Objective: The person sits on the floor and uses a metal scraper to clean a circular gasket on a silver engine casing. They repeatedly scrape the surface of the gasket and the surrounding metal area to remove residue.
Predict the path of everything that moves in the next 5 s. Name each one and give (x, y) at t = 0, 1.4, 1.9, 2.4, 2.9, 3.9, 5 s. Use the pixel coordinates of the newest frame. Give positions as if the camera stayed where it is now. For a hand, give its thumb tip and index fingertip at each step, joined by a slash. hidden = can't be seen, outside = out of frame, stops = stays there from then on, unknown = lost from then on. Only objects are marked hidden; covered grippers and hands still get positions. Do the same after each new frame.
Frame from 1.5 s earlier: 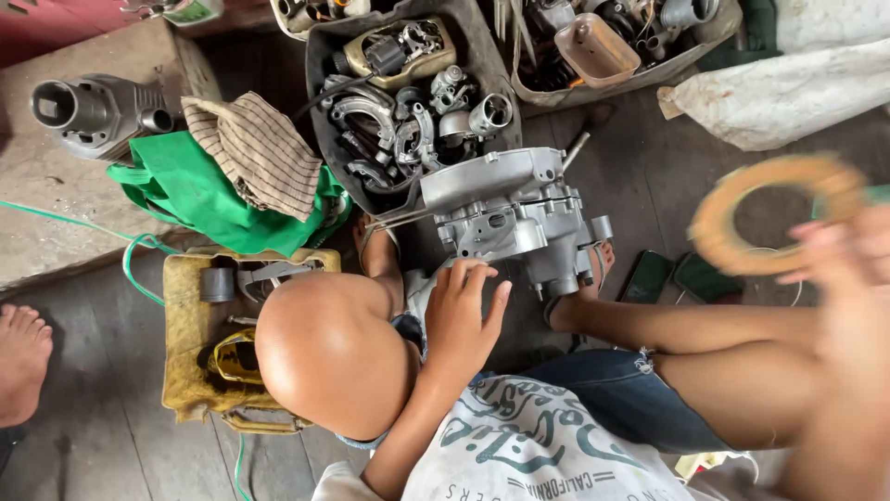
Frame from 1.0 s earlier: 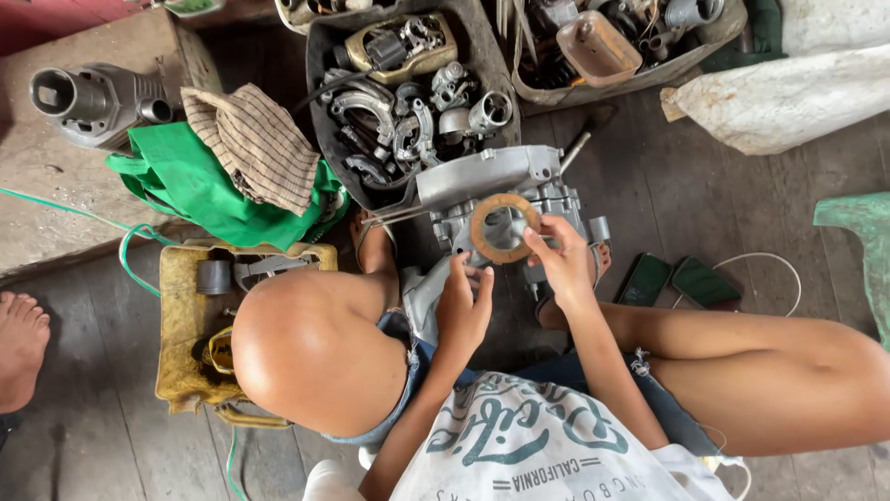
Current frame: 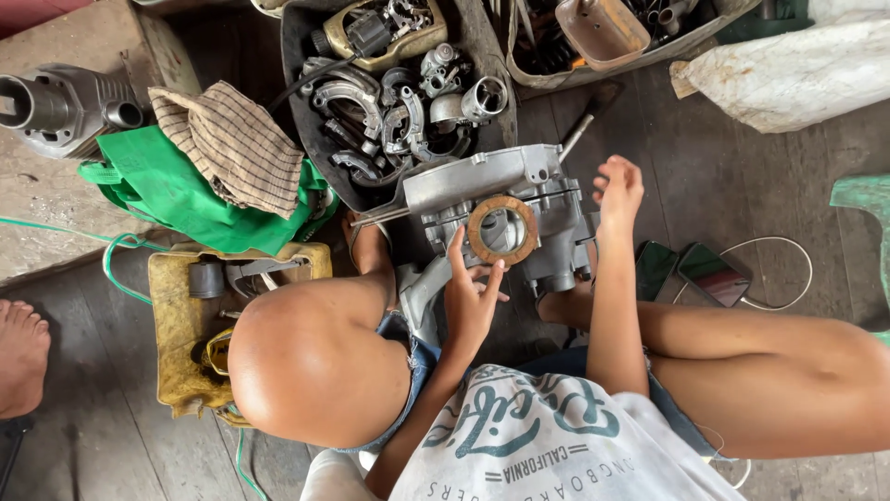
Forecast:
metal scraper: (581, 128) (714, 160) (654, 218) (587, 289) (585, 283) (572, 281) (563, 271)
left hand: (496, 264)/(459, 228) (528, 269)/(472, 220) (515, 266)/(476, 214) (542, 257)/(472, 212) (520, 274)/(483, 209) (523, 258)/(489, 211) (525, 256)/(484, 207)
right hand: (613, 158)/(610, 159) (668, 153)/(677, 150) (602, 223)/(606, 216) (580, 300)/(587, 258) (573, 292)/(569, 252) (578, 301)/(566, 269) (571, 288)/(558, 255)

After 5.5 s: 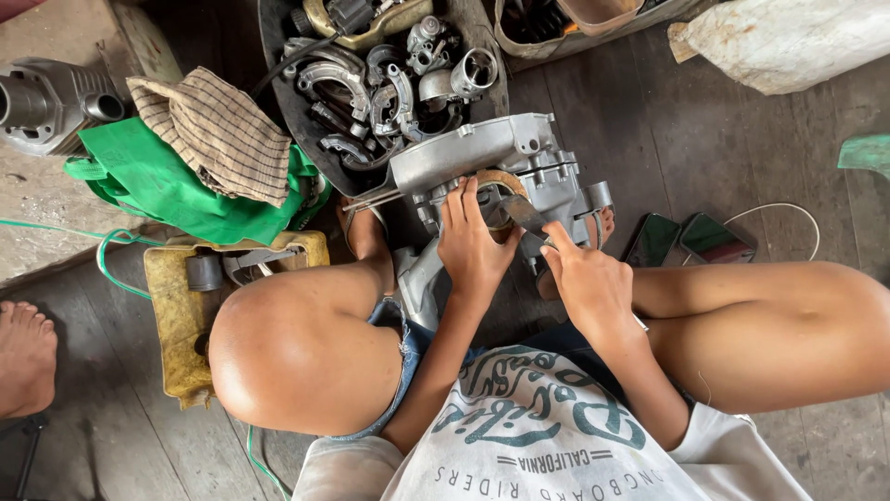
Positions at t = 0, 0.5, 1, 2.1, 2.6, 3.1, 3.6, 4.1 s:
brown ring gasket: (495, 202) (497, 203) (497, 202) (495, 205) (471, 238) (500, 238) (497, 231) (496, 227)
metal scraper: (551, 244) (550, 242) (559, 245) (560, 245) (559, 249) (556, 252) (564, 272) (567, 266)
left hand: (518, 233)/(472, 180) (520, 229)/(476, 177) (535, 216)/(489, 153) (485, 205)/(472, 213) (438, 233)/(448, 243) (476, 250)/(469, 242) (470, 241)/(460, 232) (471, 227)/(467, 198)
right hand: (552, 251)/(549, 224) (543, 245)/(538, 220) (543, 236)/(532, 213) (544, 235)/(533, 215) (551, 250)/(535, 219) (548, 250)/(533, 222) (542, 261)/(530, 239) (539, 251)/(530, 230)

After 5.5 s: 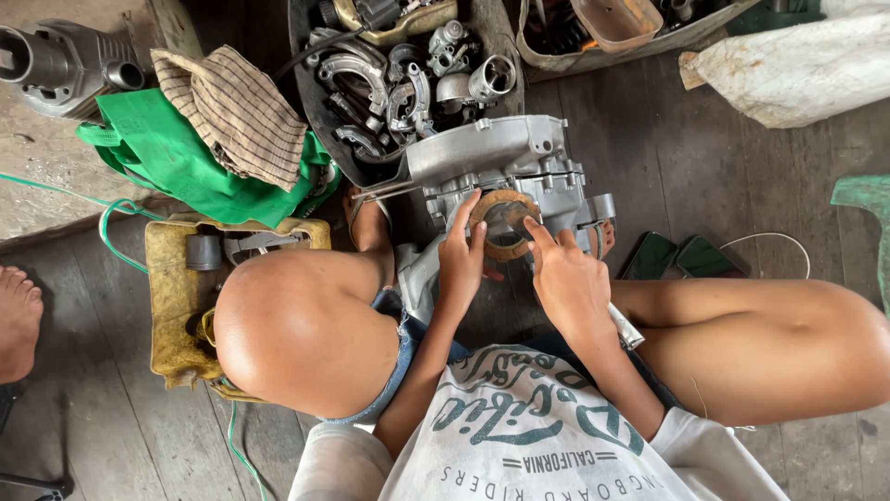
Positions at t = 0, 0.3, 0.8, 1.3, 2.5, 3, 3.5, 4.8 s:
brown ring gasket: (505, 225) (503, 222) (501, 217) (499, 217) (501, 213) (504, 213) (495, 203) (505, 212)
metal scraper: (563, 267) (565, 272) (567, 275) (562, 271) (576, 227) (598, 142) (580, 125) (592, 142)
silver piston: (492, 78) (492, 78) (492, 78) (492, 78) (492, 78) (492, 78) (492, 78) (629, 99)
left hand: (479, 221)/(482, 187) (478, 221)/(482, 188) (478, 217)/(479, 188) (476, 216)/(479, 187) (476, 205)/(474, 182) (480, 206)/(479, 176) (471, 197)/(472, 167) (482, 207)/(481, 182)
right hand: (535, 245)/(529, 224) (529, 241)/(524, 218) (529, 236)/(522, 212) (527, 237)/(521, 215) (560, 217)/(565, 186) (596, 148)/(604, 138) (572, 114)/(582, 123) (628, 105)/(638, 86)

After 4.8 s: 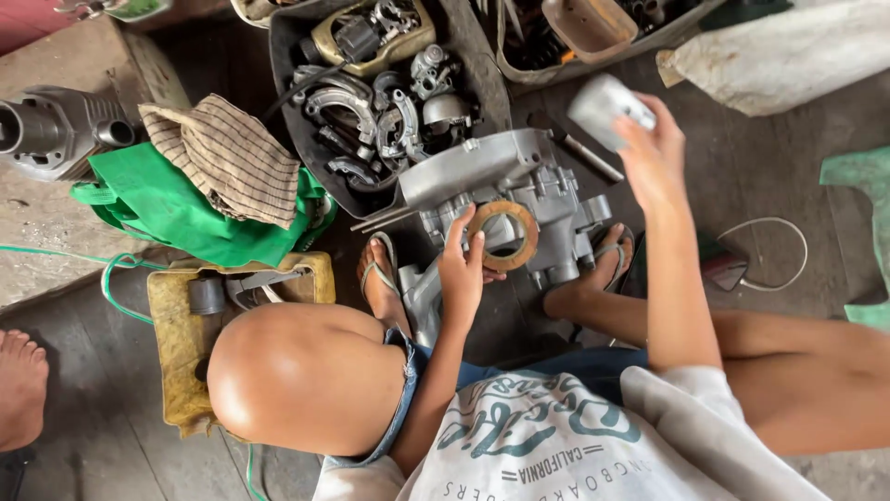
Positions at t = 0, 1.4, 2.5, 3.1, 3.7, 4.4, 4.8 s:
brown ring gasket: (502, 235) (494, 217) (502, 238) stops
silver piston: (610, 113) (444, 31) stops
left hand: (480, 233)/(476, 208) (474, 215)/(470, 185) (478, 234)/(476, 210) (482, 241)/(480, 214) (484, 240)/(481, 212) (487, 235)/(482, 207) (483, 237)/(468, 203)
right hand: (610, 121)/(618, 101) (464, 114)/(461, 92) (597, 301)/(604, 291) (551, 297)/(566, 287) (531, 291)/(557, 280) (541, 279)/(568, 270) (540, 278)/(574, 269)

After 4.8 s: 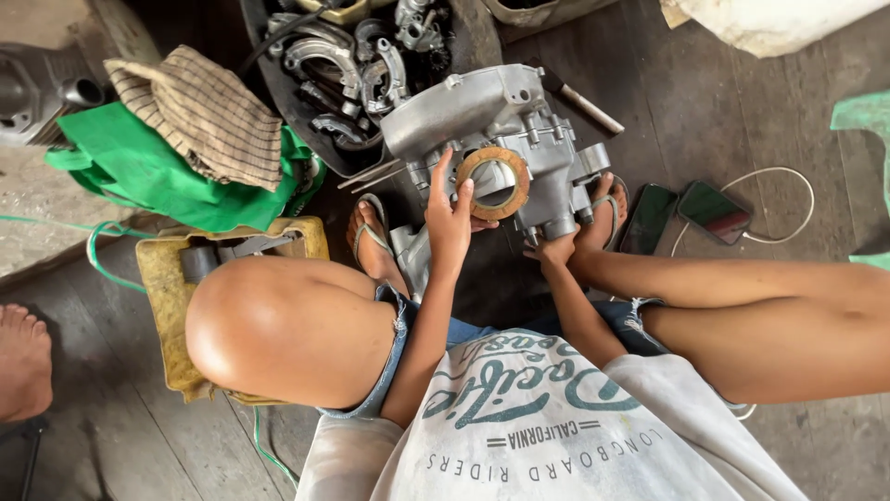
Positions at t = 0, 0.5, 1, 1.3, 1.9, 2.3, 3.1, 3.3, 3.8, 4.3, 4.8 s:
metal scraper: (576, 97) (576, 97) (571, 98) (567, 87) (633, 64) (552, 177) (537, 198) (541, 195) (536, 209) stops
left hand: (467, 179)/(450, 144) (474, 176)/(439, 144) (462, 179)/(427, 154) (463, 179)/(434, 152) (460, 190)/(436, 160) (461, 196)/(429, 161) (463, 178)/(456, 159) stops
right hand: (534, 232)/(569, 222) (618, 216)/(633, 222) (582, 123)/(584, 95) (589, 107)/(586, 84) (625, 94)/(630, 96) (559, 199)/(560, 161) (530, 197)/(511, 178) (527, 194)/(510, 178) (527, 207)/(507, 182) (523, 203)/(509, 181) (520, 202)/(505, 174)

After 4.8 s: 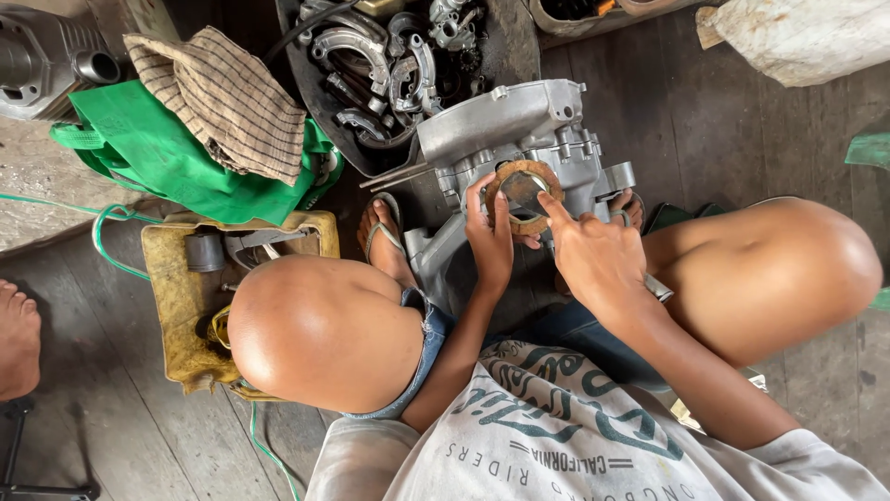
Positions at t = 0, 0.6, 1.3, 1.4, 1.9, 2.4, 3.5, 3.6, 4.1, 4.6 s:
metal scraper: (581, 237) (567, 233) (590, 245) (588, 244) (580, 240) (563, 210) (583, 249) (573, 246) (610, 239) (604, 246)
left hand: (498, 197)/(495, 175) (494, 203)/(492, 182) (499, 195)/(496, 173) (495, 195)/(493, 173) (489, 196)/(486, 175) (496, 197)/(491, 183) (506, 201)/(473, 179) (515, 200)/(482, 176) (505, 201)/(502, 178) (505, 198)/(503, 176)
right hand: (560, 226)/(545, 195) (543, 228)/(532, 205) (564, 229)/(543, 205) (566, 231)/(541, 204) (560, 231)/(538, 197) (531, 228)/(518, 180) (562, 206)/(581, 192) (559, 208)/(583, 190) (571, 222)/(563, 201) (563, 225)/(554, 205)

